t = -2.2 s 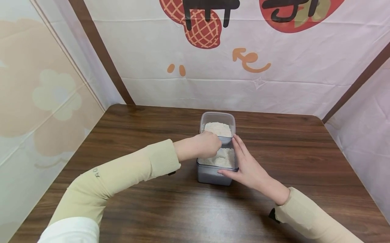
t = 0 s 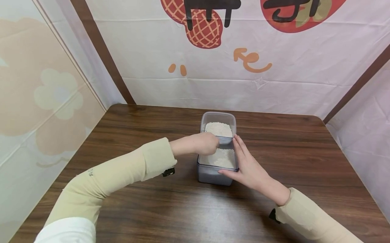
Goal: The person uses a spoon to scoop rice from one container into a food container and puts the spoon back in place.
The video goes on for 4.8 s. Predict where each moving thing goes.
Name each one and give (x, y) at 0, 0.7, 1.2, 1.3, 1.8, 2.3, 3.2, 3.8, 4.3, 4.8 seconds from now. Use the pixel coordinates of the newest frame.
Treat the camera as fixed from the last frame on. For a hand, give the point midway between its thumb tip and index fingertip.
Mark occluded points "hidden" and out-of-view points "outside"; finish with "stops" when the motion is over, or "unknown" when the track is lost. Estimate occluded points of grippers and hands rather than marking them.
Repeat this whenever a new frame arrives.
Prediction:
left hand: (206, 149) (210, 155) (210, 157) (209, 156) (208, 155) (207, 153) (202, 149) (198, 146) (198, 147) (194, 147)

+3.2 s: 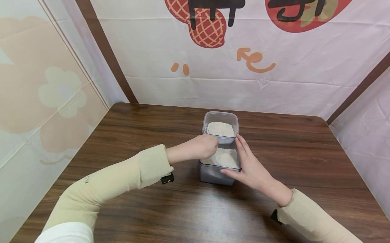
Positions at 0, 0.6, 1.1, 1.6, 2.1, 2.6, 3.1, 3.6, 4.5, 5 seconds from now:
translucent plastic scoop: (222, 156) (222, 156) (221, 155) (220, 155) (220, 154) (219, 154) (219, 151) (219, 146) (215, 133) (213, 127)
left hand: (205, 149) (201, 147) (200, 147) (197, 147) (196, 148) (192, 147) (191, 145) (190, 142) (187, 131) (187, 126)

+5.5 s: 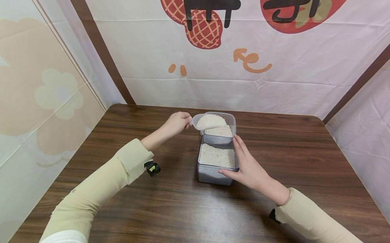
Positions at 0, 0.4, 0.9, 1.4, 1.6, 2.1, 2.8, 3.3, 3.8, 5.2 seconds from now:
translucent plastic scoop: (208, 122) (207, 120) (205, 121) (203, 123) (202, 124) (200, 125) (200, 126) (199, 126) (199, 126) (203, 112)
left hand: (183, 122) (182, 120) (180, 121) (179, 123) (178, 124) (179, 124) (180, 122) (178, 122) (179, 121) (180, 109)

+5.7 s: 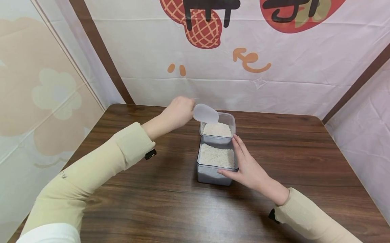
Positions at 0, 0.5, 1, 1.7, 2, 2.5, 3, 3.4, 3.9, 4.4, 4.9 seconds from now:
translucent plastic scoop: (205, 114) (206, 118) (208, 123) (208, 134) (207, 136) (207, 140) (210, 143) (212, 146) (213, 150) (213, 152) (216, 153)
left hand: (183, 109) (182, 112) (182, 117) (184, 126) (185, 129) (190, 132) (194, 134) (198, 137) (200, 141) (200, 145) (204, 148)

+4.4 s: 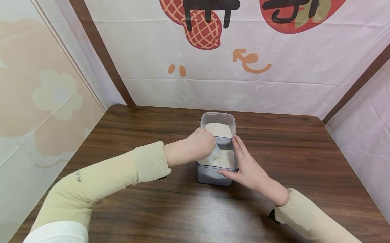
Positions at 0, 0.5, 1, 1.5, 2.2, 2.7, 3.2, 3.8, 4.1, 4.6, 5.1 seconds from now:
left hand: (199, 146) (203, 148) (204, 150) (203, 150) (206, 152) (206, 154) (206, 152) (205, 151) (206, 152) (208, 150) (201, 147)

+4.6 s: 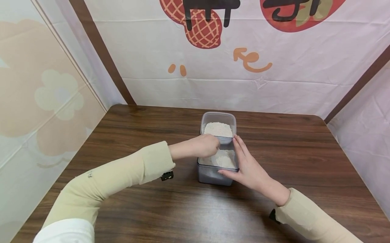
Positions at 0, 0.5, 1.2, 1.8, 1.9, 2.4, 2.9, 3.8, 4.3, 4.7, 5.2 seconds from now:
translucent plastic scoop: (219, 156) (220, 157) (220, 157) (219, 157) (219, 157) (218, 157) (217, 155) (216, 150) (215, 142) (214, 135) (213, 129)
left hand: (208, 149) (202, 147) (200, 148) (196, 149) (196, 149) (193, 150) (191, 148) (187, 144) (186, 137) (185, 133) (185, 127)

